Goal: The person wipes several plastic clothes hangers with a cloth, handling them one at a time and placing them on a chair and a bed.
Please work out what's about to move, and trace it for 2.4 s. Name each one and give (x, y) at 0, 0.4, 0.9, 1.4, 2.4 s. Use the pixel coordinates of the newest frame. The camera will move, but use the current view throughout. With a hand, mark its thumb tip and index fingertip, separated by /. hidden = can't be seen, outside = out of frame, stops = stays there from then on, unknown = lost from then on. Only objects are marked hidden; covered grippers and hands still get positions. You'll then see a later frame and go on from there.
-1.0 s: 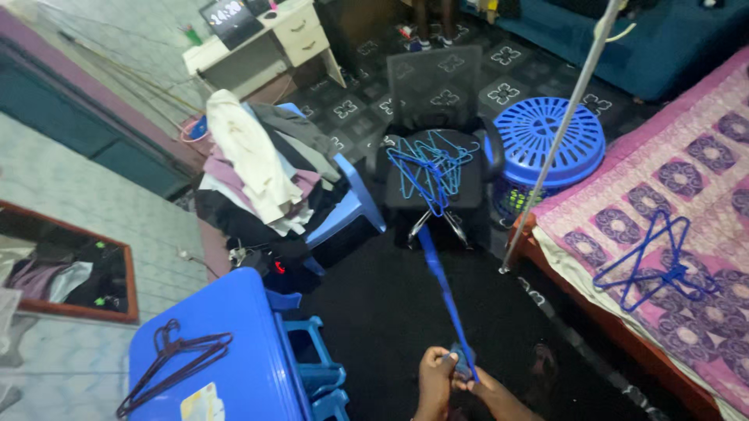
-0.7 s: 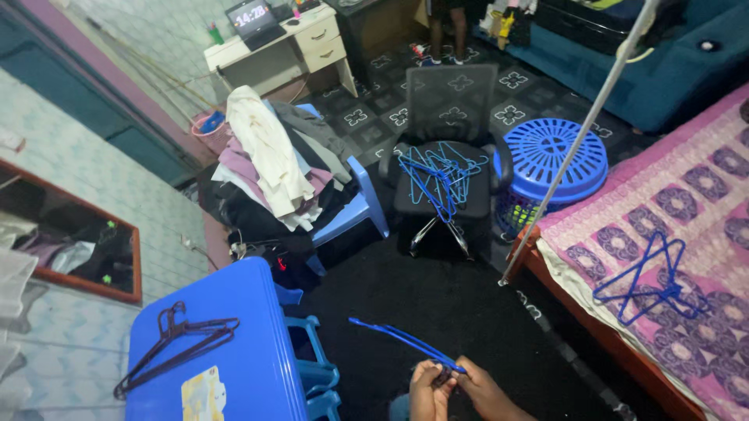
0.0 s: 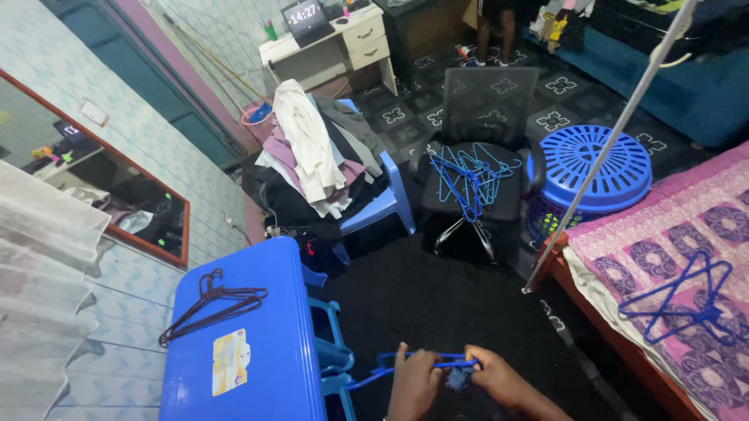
blue plastic clothes hanger: (419, 364) (451, 385) (446, 405) (464, 397) (392, 351)
small blue-gray cloth: (458, 377) (502, 354) (470, 380) (490, 360) (476, 380)
left hand: (440, 362)/(432, 350) (451, 370)/(449, 371) (469, 388)/(463, 386) (474, 385)/(474, 391) (357, 340)/(367, 346)
right hand: (469, 377)/(470, 371) (503, 344)/(497, 325) (479, 372)/(475, 366) (512, 332)/(493, 338) (478, 385)/(492, 388)

